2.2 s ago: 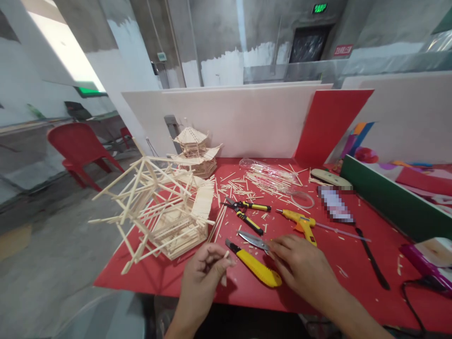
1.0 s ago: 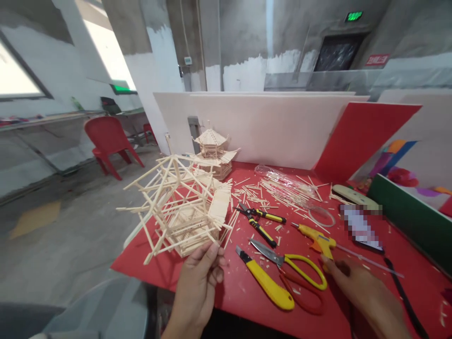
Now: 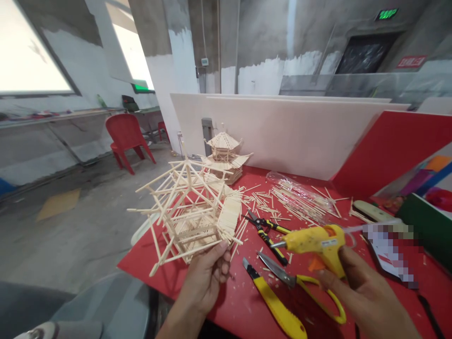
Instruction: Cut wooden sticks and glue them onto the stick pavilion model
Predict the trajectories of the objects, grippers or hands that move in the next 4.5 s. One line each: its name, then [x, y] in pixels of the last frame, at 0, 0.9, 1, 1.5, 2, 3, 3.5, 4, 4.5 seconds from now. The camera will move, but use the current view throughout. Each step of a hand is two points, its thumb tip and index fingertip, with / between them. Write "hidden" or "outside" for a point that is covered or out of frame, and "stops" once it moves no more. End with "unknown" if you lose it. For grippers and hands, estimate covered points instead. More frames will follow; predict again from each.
yellow hot glue gun: [321, 243] [249, 220] [247, 221] [246, 221] [243, 223] [247, 228] [250, 232] [257, 236] [262, 236]
right hand: [319, 268]/[319, 250] [256, 232]/[263, 218] [255, 231]/[261, 218] [256, 230]/[258, 222] [258, 229]/[255, 220] [263, 236]/[261, 233] [266, 239]/[264, 234] [274, 244]/[272, 244] [271, 248]/[280, 242]

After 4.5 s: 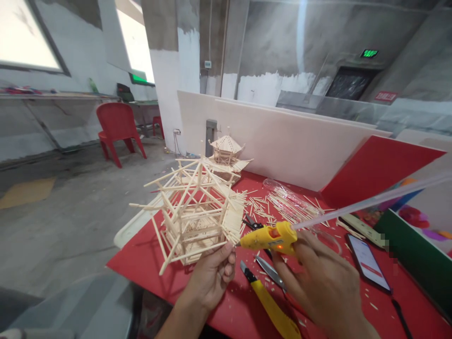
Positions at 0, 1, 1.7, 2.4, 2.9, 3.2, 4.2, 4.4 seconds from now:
yellow hot glue gun: [274, 237] hidden [344, 280] stops
left hand: [235, 244]/[229, 253] [239, 245]/[233, 250] [232, 240]/[230, 246] [232, 232]/[227, 240] stops

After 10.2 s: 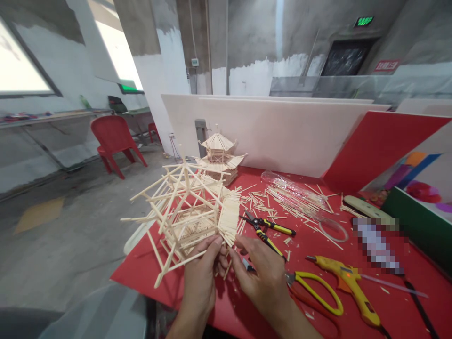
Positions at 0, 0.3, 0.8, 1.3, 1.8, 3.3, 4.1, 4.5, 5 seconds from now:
yellow hot glue gun: [345, 275] [345, 275] [345, 275] [345, 275] [345, 275] [296, 228] [389, 275] [354, 272] [351, 272]
left hand: [224, 239]/[223, 241] [224, 239]/[223, 242] [225, 251]/[225, 254] [237, 279]/[235, 299] [246, 278]/[245, 283] [273, 273]/[268, 272] [246, 278]/[251, 274] [239, 277]/[243, 276] [223, 276]/[225, 277]
right hand: [236, 252]/[235, 239] [237, 251]/[235, 239] [262, 259]/[259, 243] [262, 283]/[256, 281] [284, 282]/[277, 281] [308, 249]/[307, 238] [378, 296]/[380, 296] [360, 289]/[368, 295] [260, 267]/[257, 272]

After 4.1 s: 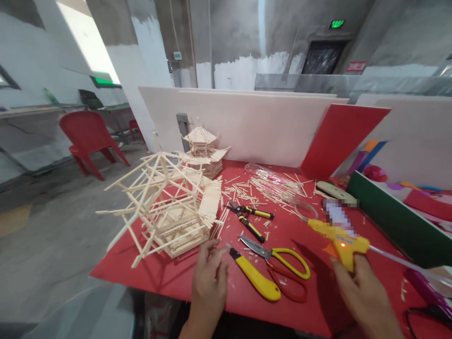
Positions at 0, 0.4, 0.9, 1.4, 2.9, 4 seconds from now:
yellow hot glue gun: [343, 241] [319, 244] stops
long wooden stick: [222, 227] [222, 227] [223, 235] [231, 244] [208, 242] [209, 267]
left hand: [225, 258]/[230, 255] [219, 259]/[224, 258] [206, 261]/[209, 263] [220, 289]/[224, 298] [202, 224]/[200, 229] [201, 247]/[204, 250]
right hand: [334, 259]/[337, 260] [323, 258]/[331, 263] [238, 247]/[236, 253] [226, 250]/[226, 269] [219, 265]/[226, 292] [225, 301]/[225, 321]

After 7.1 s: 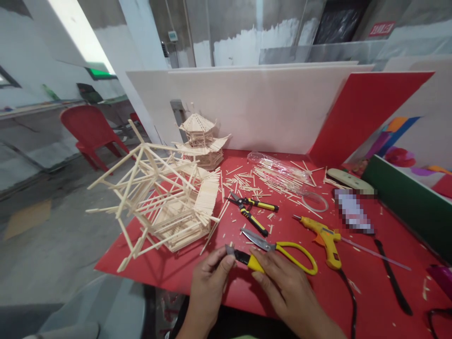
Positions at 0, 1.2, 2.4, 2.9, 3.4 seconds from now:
yellow utility knife: [255, 264] [249, 263] stops
left hand: [236, 257]/[235, 252] [228, 256]/[228, 249] [228, 256]/[228, 252] [226, 256]/[226, 252] [226, 257]/[226, 264]
right hand: [259, 275]/[252, 250] [253, 274]/[245, 251] [250, 271]/[243, 249] stops

